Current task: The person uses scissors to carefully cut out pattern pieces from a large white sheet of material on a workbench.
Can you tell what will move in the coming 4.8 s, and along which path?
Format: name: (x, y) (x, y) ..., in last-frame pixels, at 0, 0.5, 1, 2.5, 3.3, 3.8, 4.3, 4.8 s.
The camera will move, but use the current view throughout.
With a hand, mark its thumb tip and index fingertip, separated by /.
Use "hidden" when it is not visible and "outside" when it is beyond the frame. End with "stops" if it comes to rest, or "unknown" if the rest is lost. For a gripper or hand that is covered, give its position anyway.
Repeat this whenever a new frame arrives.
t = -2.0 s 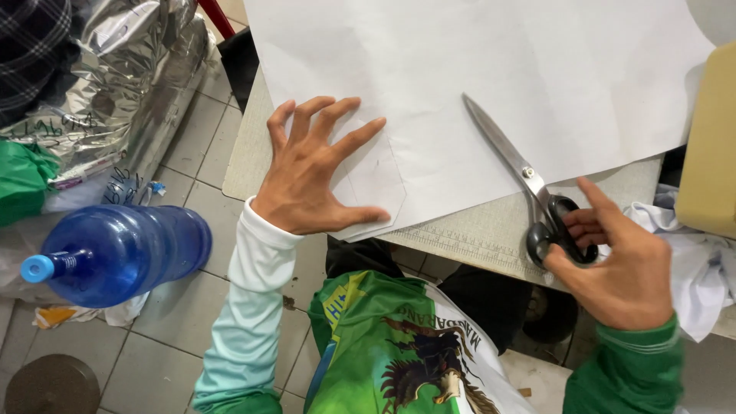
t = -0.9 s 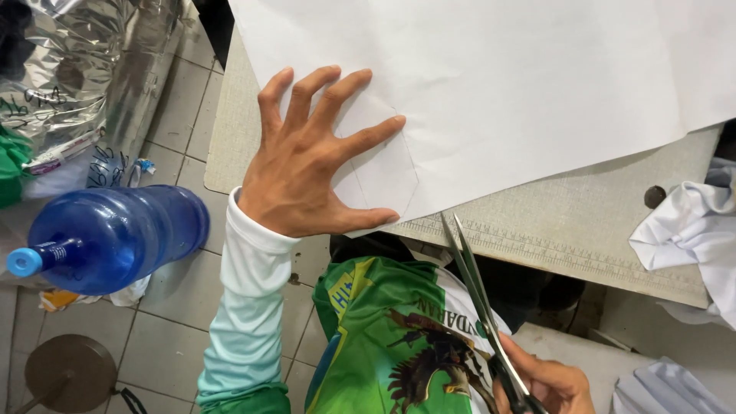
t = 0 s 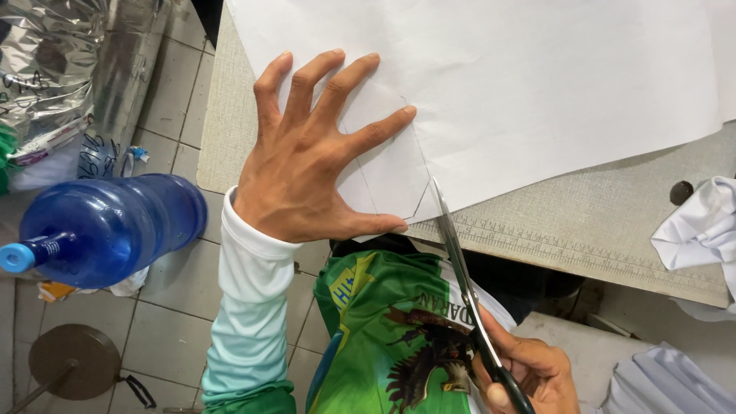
large white sheet: (489, 83) (488, 88) (484, 92) (478, 90) (476, 89) (476, 90) (469, 84) (465, 83)
left hand: (414, 236)/(412, 113) (414, 235)/(412, 110) (412, 234)/(413, 109) (411, 230)/(413, 110) (407, 231)/(412, 111) (414, 187)/(410, 112) stops
right hand: (489, 384)/(480, 308) (487, 389)/(481, 309) (492, 384)/(485, 318) (486, 375)/(484, 308) (479, 374)/(478, 296) (484, 379)/(481, 300) (480, 368)/(478, 292) (481, 368)/(481, 289)

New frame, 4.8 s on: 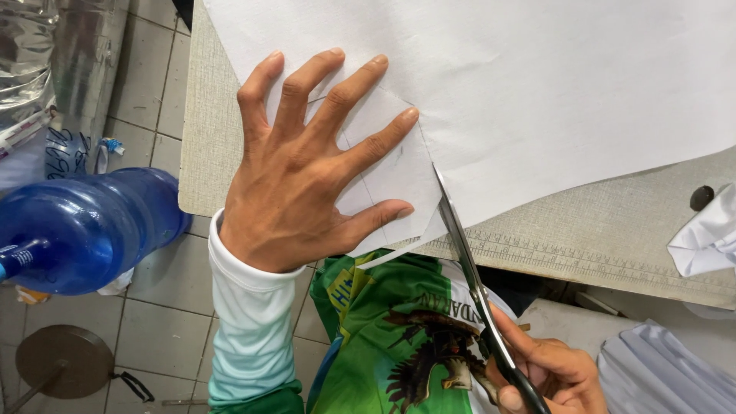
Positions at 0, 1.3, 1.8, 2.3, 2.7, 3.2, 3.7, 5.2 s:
black-handled scissors: (478, 294) (474, 278) (473, 275) (471, 271) (471, 270) (467, 268) (464, 264) (458, 244)
left hand: (424, 212)/(412, 116) (424, 213)/(412, 115) (423, 211)/(407, 107) stops
right hand: (497, 392)/(492, 303) (494, 380)/(489, 291) (493, 375)/(491, 287) (490, 371)/(486, 285) (489, 374)/(488, 285) (483, 369)/(483, 282) (479, 361)/(480, 277) (478, 344)/(475, 256)

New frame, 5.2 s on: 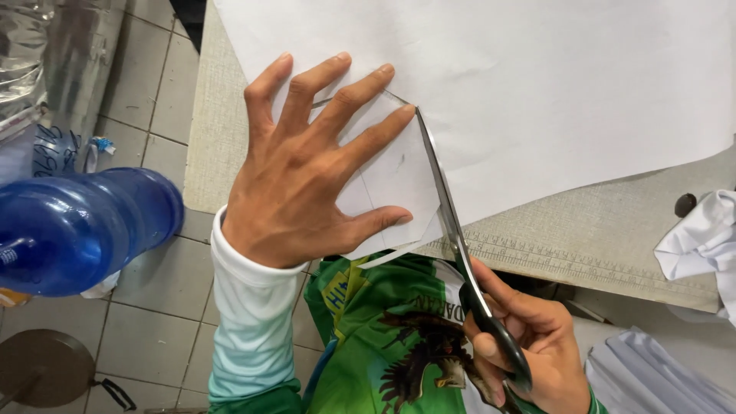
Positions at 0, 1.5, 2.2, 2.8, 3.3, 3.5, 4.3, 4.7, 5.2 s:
black-handled scissors: (458, 245) (684, 244) outside outside outside outside (687, 342) (572, 384) (559, 374)
large white sheet: (489, 94) outside (517, 65) stops
octagonal white pattern piece: (385, 178) outside (372, 148) outside outside outside (608, 220) (615, 201) (625, 198)
left hand: (423, 220)/(408, 108) outside (343, 135)/(276, 17) outside outside outside (590, 247)/(592, 208) (584, 239)/(602, 196) (597, 240)/(604, 193)
right hand: (477, 342)/(473, 257) (621, 317)/(689, 259) (679, 239)/outside (694, 221)/outside (687, 237)/outside (689, 240)/outside outside/(697, 354) outside/(582, 396) outside/(572, 392)

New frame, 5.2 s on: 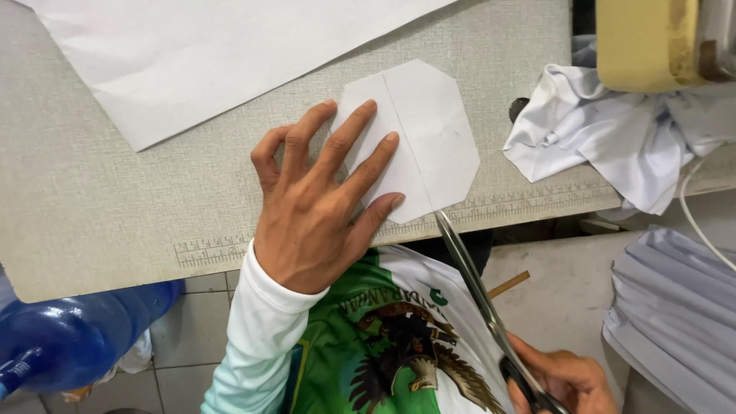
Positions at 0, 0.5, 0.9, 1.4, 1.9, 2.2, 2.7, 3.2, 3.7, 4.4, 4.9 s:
black-handled scissors: (492, 322) (490, 314) (472, 301) (467, 289) (467, 287) (466, 284) (466, 283) (465, 284) (469, 290) stops
right hand: (541, 395)/(515, 334) (529, 371)/(507, 323) (487, 383)/(483, 308) (482, 375)/(482, 302) (475, 375)/(479, 299) (481, 368)/(480, 301) (482, 374)/(479, 299) (478, 376)/(479, 300) (480, 378)/(482, 303) (479, 381)/(484, 304) (474, 380)/(484, 306)

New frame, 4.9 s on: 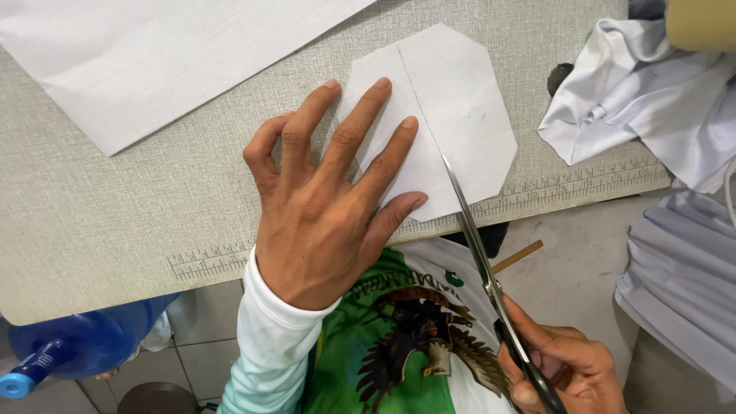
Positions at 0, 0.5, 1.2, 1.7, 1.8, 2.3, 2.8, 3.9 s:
black-handled scissors: (491, 285) (491, 286) (488, 277) (486, 279) (486, 278) (484, 274) (483, 266) (483, 266)
octagonal white pattern piece: (435, 121) (433, 121) (438, 129) (438, 130) (438, 130) (443, 136) stops
left hand: (432, 192)/(406, 126) (434, 193)/(407, 126) (435, 200)/(409, 133) (435, 202)/(410, 131) (436, 202)/(411, 131) (438, 210)/(406, 129) stops
right hand: (503, 381)/(510, 299) (502, 385)/(509, 301) (508, 378)/(506, 292) (502, 381)/(505, 296) (497, 380)/(505, 296) (503, 359)/(499, 286) (497, 364)/(501, 281) (497, 362)/(498, 279)

